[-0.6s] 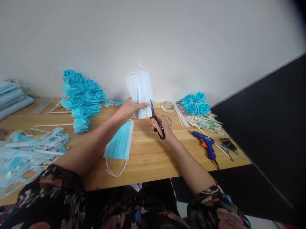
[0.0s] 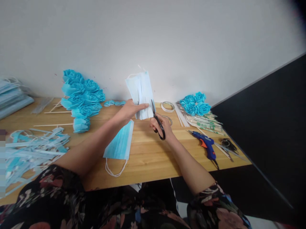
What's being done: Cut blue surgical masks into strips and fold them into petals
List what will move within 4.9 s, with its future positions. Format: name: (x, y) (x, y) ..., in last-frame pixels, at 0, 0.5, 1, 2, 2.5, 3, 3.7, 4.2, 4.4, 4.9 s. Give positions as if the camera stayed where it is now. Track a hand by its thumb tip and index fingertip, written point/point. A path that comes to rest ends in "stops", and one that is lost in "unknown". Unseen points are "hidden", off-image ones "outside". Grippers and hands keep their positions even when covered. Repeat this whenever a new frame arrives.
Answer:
pale blue surgical mask: (141, 95) (141, 95) (141, 96) (140, 94) (144, 97) (144, 98) (143, 98) (141, 99) (142, 99) (144, 102)
left hand: (150, 105)/(148, 103) (150, 105)/(148, 103) (150, 105)/(148, 102) (149, 102)/(148, 100) (151, 105)/(149, 102) (151, 104)/(149, 102) (152, 104)/(149, 103) (148, 99)/(146, 98) (149, 101)/(147, 100) (151, 106)/(149, 104)
right hand: (150, 117)/(152, 123) (150, 117)/(151, 123) (149, 118)/(152, 123) (149, 118)/(152, 123) (151, 117)/(153, 123) (150, 116)/(153, 124) (150, 117)/(154, 124) (150, 117)/(154, 125) (150, 117)/(152, 122) (152, 116)/(151, 114)

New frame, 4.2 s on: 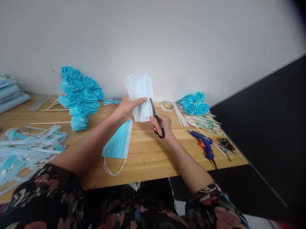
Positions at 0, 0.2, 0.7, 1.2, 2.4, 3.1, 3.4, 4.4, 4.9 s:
pale blue surgical mask: (141, 97) (141, 97) (144, 101) (144, 101) (143, 100) (143, 105) stops
left hand: (148, 98)/(146, 97) (148, 100)/(146, 98) (151, 104)/(148, 103) (150, 102)/(148, 103) (148, 98)/(147, 100) (150, 103)/(147, 103) (150, 104)/(147, 104) (150, 104)/(148, 105) (147, 99)/(146, 101)
right hand: (150, 116)/(153, 124) (150, 116)/(151, 121) (151, 115)/(150, 113) (150, 115)/(150, 113) (149, 115)/(150, 111) (151, 115)/(149, 114) stops

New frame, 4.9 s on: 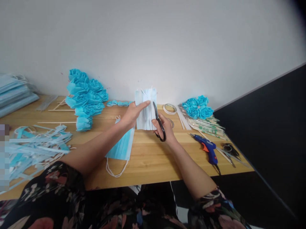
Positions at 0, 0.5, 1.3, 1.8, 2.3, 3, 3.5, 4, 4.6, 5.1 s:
left hand: (151, 101)/(150, 104) (152, 104)/(150, 104) (152, 105)/(150, 105) (153, 106)/(151, 107) (154, 108)/(152, 108) (154, 108)/(153, 108) (154, 108)/(152, 108) (154, 108)/(152, 108) (153, 108)/(152, 108) (151, 104)/(150, 105)

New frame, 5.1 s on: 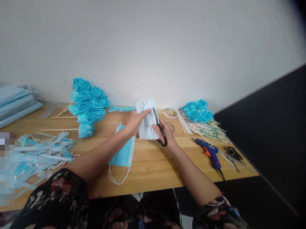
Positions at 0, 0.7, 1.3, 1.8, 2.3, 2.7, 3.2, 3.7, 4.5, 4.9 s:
pale blue surgical mask: (147, 119) (147, 121) (148, 120) (148, 122) (148, 122) (148, 122) (146, 122) (145, 126) (146, 124) (155, 119)
black scissors: (159, 125) (159, 126) (160, 126) (160, 126) (160, 126) (159, 126) (158, 125) (157, 128) (159, 128) (167, 123)
left hand: (151, 109)/(150, 111) (153, 112)/(150, 111) (155, 112)/(152, 112) (154, 113)/(152, 112) (155, 113)/(151, 112) (154, 113)/(152, 112) (149, 108)/(146, 105) (140, 99)/(140, 102) (139, 95)/(138, 103) (141, 97)/(151, 109)
right hand: (150, 125)/(152, 124) (153, 124)/(152, 123) (152, 124)/(153, 125) (152, 124)/(153, 125) (152, 124)/(154, 125) (152, 124)/(154, 126) (149, 126)/(154, 127) (150, 127)/(150, 127) (156, 126)/(155, 133) (166, 116)/(156, 124)

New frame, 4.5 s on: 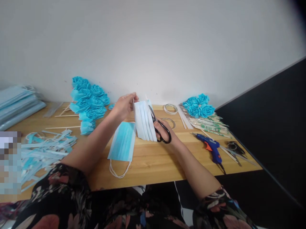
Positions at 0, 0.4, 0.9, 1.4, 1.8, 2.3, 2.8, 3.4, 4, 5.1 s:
pale blue surgical mask: (145, 120) (154, 116) (146, 116) (149, 119) (150, 120) (150, 120) (150, 120) (150, 120) (148, 119) (137, 104)
black scissors: (157, 123) (166, 118) (158, 120) (160, 120) (162, 120) (161, 120) (161, 119) (161, 120) (161, 120) (173, 114)
left hand: (137, 92)/(136, 99) (139, 94)/(150, 106) (152, 110)/(150, 108) (154, 111)/(152, 111) (157, 114)/(153, 113) (156, 113)/(153, 112) (155, 113)/(153, 112) (155, 113)/(153, 112) (155, 112)/(153, 111) (142, 95)/(140, 98)
right hand: (153, 122)/(154, 129) (164, 112)/(155, 120) (151, 118)/(155, 124) (153, 117)/(156, 122) (155, 116)/(155, 119) (155, 116)/(156, 120) (154, 117)/(157, 121) (155, 117)/(157, 121) (155, 116)/(157, 121) (170, 108)/(167, 105)

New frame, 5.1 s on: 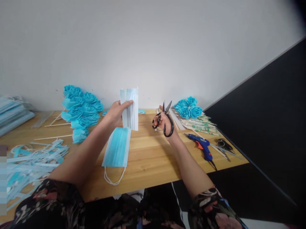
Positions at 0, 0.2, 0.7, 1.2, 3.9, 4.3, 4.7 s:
pale blue surgical mask: (130, 109) (130, 109) (141, 125) (148, 120) hidden (128, 107) (127, 107)
black scissors: (164, 117) (170, 114) (167, 112) (168, 108) (149, 121) stops
left hand: (134, 101)/(132, 104) (134, 100)/(131, 103) (146, 119)/(144, 121) (143, 126)/(144, 121) unknown
right hand: (161, 111)/(159, 108) (167, 109)/(164, 109) (156, 112)/(159, 103) (161, 112)/(160, 104) (148, 118)/(142, 121) (147, 119)/(145, 124) (147, 120)/(143, 121)

